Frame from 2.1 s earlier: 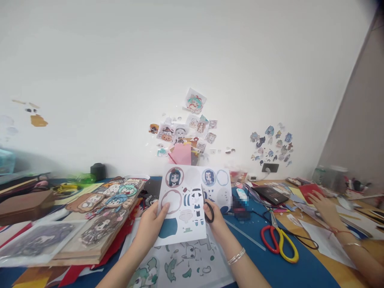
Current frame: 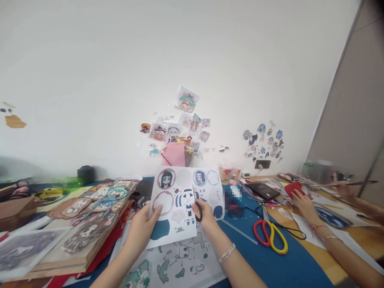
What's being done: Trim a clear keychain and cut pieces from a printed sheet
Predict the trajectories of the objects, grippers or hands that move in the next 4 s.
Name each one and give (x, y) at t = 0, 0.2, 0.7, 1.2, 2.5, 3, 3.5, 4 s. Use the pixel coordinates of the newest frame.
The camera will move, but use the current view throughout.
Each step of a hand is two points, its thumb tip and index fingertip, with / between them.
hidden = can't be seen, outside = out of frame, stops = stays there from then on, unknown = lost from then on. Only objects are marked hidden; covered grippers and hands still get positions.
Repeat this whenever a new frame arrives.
left hand: (162, 205)/(162, 206) (162, 205)/(162, 205) (162, 205)/(162, 205) (162, 205)/(162, 205) (163, 205)/(160, 208) (162, 206)/(155, 214) (157, 205)/(153, 206) (158, 206)/(152, 204)

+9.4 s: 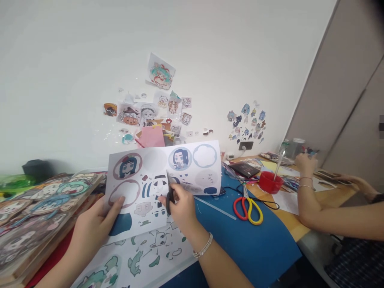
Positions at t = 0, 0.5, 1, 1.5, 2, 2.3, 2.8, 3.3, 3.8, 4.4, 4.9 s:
left hand: (125, 200)/(118, 204) (125, 200)/(117, 207) (125, 200)/(118, 205) (125, 200)/(119, 204) (125, 200)/(118, 206) (124, 200)/(117, 207) (125, 199)/(122, 202) (123, 200)/(124, 200) (124, 200)/(125, 199) (125, 200)/(127, 200) (124, 199)/(128, 200)

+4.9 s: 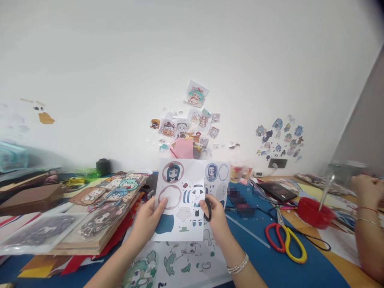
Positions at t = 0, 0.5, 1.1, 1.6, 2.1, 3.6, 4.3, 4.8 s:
right hand: (200, 200)/(196, 197) (200, 200)/(197, 197) (201, 199)/(197, 198) (201, 199)/(197, 197) (202, 199)/(198, 198) (206, 196)/(199, 196) (209, 196)/(201, 196) (209, 196)/(201, 194)

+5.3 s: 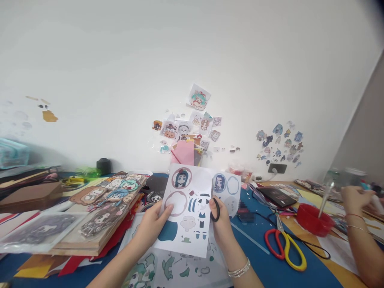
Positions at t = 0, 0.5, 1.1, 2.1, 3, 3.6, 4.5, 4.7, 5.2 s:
black-handled scissors: (215, 206) (215, 206) (217, 206) (216, 204) (217, 202) (218, 201) (228, 199) (238, 198) (246, 201)
printed sheet with red-framed girl portrait: (186, 209) (186, 210) (187, 211) (187, 214) (188, 215) (189, 216) (174, 201) (173, 201) (169, 198)
printed sheet piece with blue-framed portrait: hidden hidden hidden hidden (230, 205) (231, 207) (214, 223) stops
left hand: (174, 204)/(173, 209) (174, 204)/(173, 211) (175, 205)/(175, 210) (176, 207)/(175, 213) (177, 208)/(176, 213) (178, 209)/(177, 214) (166, 198)/(166, 201) (165, 198)/(165, 202) (162, 197)/(161, 200)
right hand: (210, 198)/(202, 195) (210, 198)/(205, 196) (212, 198)/(205, 196) (212, 196)/(207, 198) (214, 195)/(210, 202) (215, 194)/(210, 200) (229, 190)/(223, 192) (240, 190)/(234, 191) (249, 191)/(243, 195)

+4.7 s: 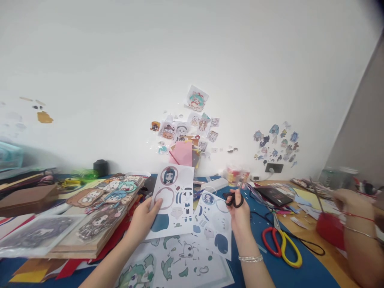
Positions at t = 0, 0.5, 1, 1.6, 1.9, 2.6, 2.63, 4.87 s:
black-handled scissors: (236, 198) (244, 200) (245, 200) (243, 200) (241, 199) (236, 198) (236, 197) (203, 196)
printed sheet with red-framed girl portrait: (172, 202) (168, 199) (166, 196) (166, 197) (168, 198) (173, 200) (174, 201) (182, 197)
left hand: (164, 199)/(163, 203) (160, 198)/(160, 201) (158, 195)/(156, 199) (158, 196)/(157, 199) (159, 197)/(158, 200) (164, 198)/(165, 200) (164, 198)/(165, 199) (153, 209)/(159, 200)
right hand: (237, 190)/(232, 191) (247, 191)/(241, 195) (249, 192)/(243, 195) (245, 193)/(240, 195) (242, 193)/(239, 195) (234, 192)/(233, 193) (232, 191)/(232, 193) (196, 192)/(199, 187)

